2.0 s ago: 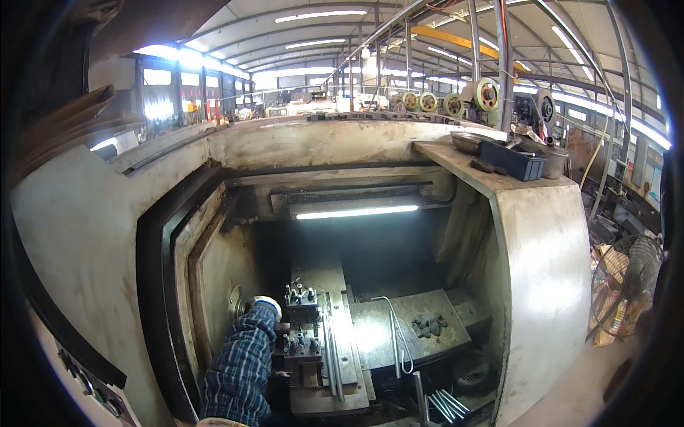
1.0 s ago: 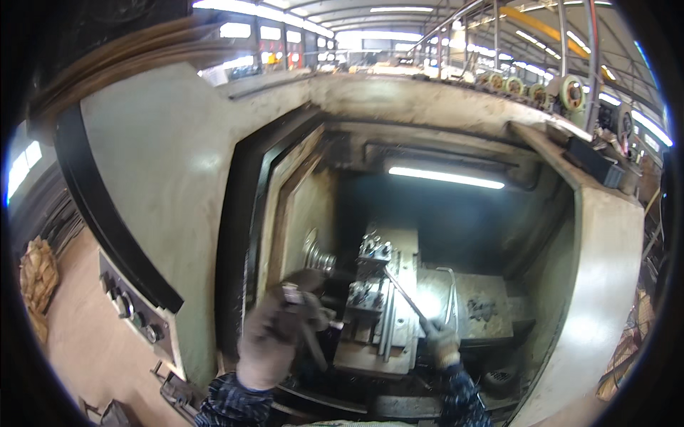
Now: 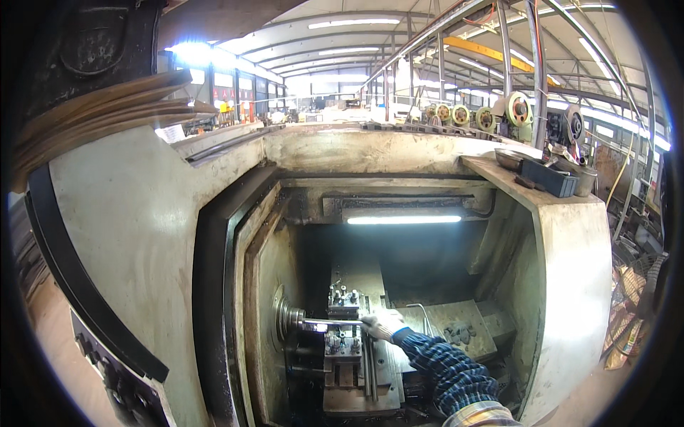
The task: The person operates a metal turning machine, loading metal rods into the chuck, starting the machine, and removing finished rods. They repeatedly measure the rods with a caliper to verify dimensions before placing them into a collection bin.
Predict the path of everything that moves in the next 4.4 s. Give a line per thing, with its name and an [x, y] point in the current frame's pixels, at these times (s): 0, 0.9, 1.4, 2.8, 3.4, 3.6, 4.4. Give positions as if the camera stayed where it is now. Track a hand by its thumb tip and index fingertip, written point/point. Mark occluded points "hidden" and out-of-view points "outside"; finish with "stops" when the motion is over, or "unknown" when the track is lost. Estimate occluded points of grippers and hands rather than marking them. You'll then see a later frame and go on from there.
left hand: [106, 382]/[112, 369] [130, 394]/[115, 373] [190, 405]/[158, 381] unknown
right hand: [359, 326]/[365, 322] [307, 339]/[309, 322] [329, 314]/[306, 309] unknown

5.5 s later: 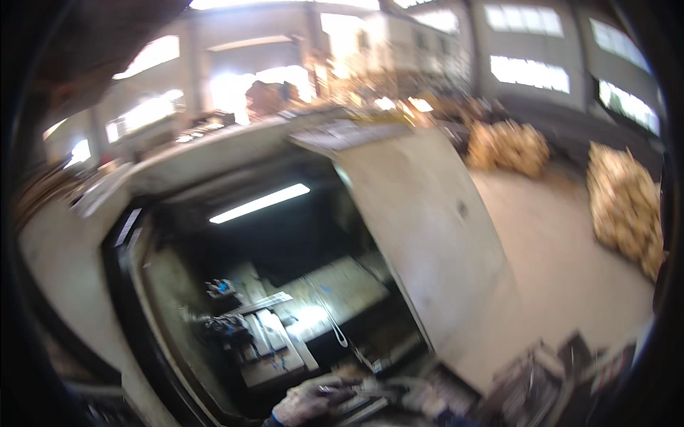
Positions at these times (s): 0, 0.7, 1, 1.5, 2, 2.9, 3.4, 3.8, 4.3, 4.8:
steel rod with turned end: [358, 391] [365, 403] [362, 405] [360, 405] [360, 386] [394, 384] [394, 380] [317, 337] [227, 317] [225, 322]
finished steel rod: hidden hidden hidden [206, 327] [206, 327] [209, 330] [269, 309] hidden hidden hidden
left hand: [346, 395]/[354, 384] [361, 405]/[360, 398] [356, 409]/[359, 397] [351, 409]/[353, 394] [324, 370]/[337, 347] [241, 317]/[238, 317] [282, 313]/[279, 309] [219, 342]/[196, 317] unknown
right hand: [394, 395]/[380, 386] [388, 416]/[380, 404] [388, 417]/[385, 405] [387, 413]/[385, 404] [396, 398]/[394, 393] [416, 404]/[417, 402] [417, 397]/[419, 394] [352, 353]/[355, 350] [252, 313]/[260, 305] [243, 321]/[248, 316]

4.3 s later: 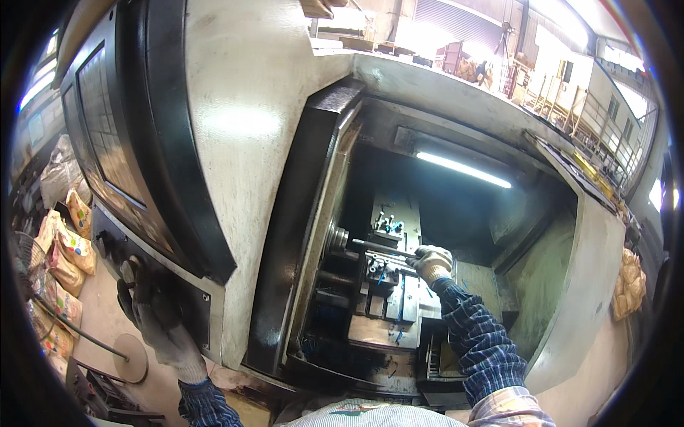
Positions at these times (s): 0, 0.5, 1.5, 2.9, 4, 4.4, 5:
steel rod with turned end: [387, 250] [374, 250] [353, 247] stops
left hand: [153, 298]/[136, 272] [155, 326]/[134, 302] [159, 338]/[131, 310] unknown
right hand: [408, 261]/[418, 258] [387, 259]/[392, 255] [338, 259]/[345, 246] [373, 324]/[380, 295] [633, 254]/[647, 235] [627, 218]/[635, 199] [612, 206]/[615, 190]

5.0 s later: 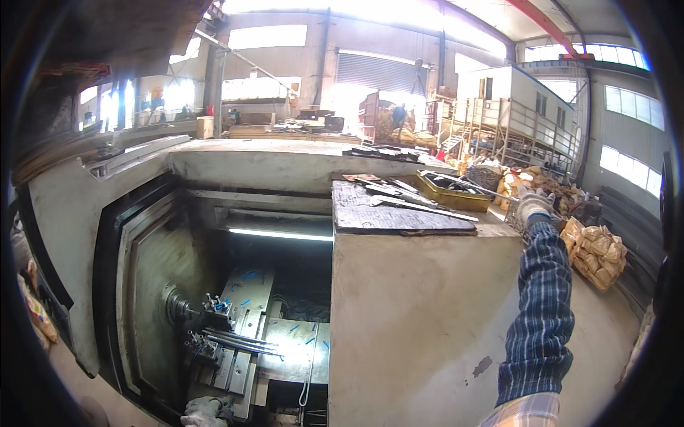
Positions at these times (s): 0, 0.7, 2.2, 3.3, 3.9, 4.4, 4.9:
bunch of finished steel rods: [242, 342] [242, 342] outside hidden hidden hidden hidden
left hand: [223, 410]/[224, 399] [276, 352]/[277, 342] outside outside unknown
right hand: [525, 208]/[526, 185] [602, 291]/[602, 285] unknown

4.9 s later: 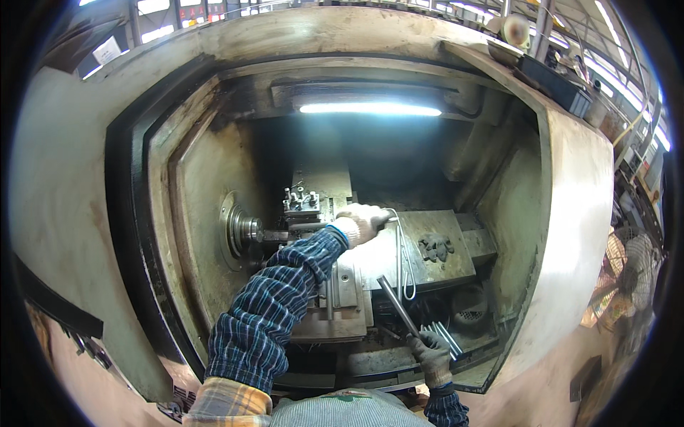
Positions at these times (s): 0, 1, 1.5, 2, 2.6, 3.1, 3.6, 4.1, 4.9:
steel rod: [321, 226] hidden hidden hidden [126, 379] outside outside hidden hidden
steel rod: [401, 311] [299, 228] [294, 229] [268, 232] hidden hidden hidden hidden hidden
left hand: [373, 223]/[385, 213] [98, 384]/[89, 369] [98, 370]/[86, 354] [98, 365]/[86, 351] [135, 384]/[110, 364] [156, 418]/[146, 405] outside unknown
right hand: [410, 337]/[411, 338] [314, 230]/[323, 228] [309, 231]/[316, 224] [267, 253]/[271, 221] [280, 232]/[274, 213] [252, 254]/[241, 218] [238, 223]/[241, 195] outside unknown

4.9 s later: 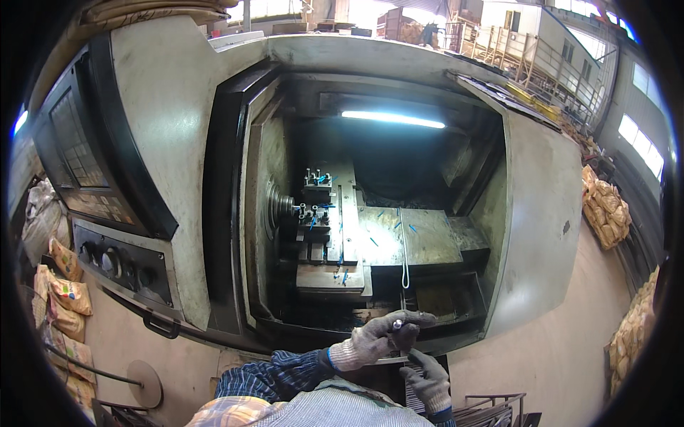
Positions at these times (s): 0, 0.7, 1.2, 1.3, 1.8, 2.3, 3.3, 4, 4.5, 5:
steel rod with turned end: hidden hidden hidden hidden hidden hidden [295, 205] [303, 213] [306, 216] [373, 201]
steel rod: [406, 344] [376, 291] [345, 227] [338, 232] [351, 297] [369, 303] [380, 317] [410, 340] [401, 327] [400, 325]
left hand: [408, 332]/[427, 316] [358, 303]/[350, 284] [252, 276]/[243, 255] [251, 275]/[244, 256] [250, 274]/[246, 259] [245, 266]/[246, 257] [364, 231]/[357, 219] [315, 215]/[311, 213] [289, 215]/[287, 212] [367, 206]/[368, 201]
right hand: [400, 372]/[411, 350] [389, 322]/[388, 318] [344, 242]/[342, 230] [336, 251]/[334, 240] [357, 322]/[352, 306] [377, 335]/[378, 307] [404, 335]/[406, 332] [422, 363]/[424, 357] [418, 351]/[419, 346] [418, 348]/[419, 344]

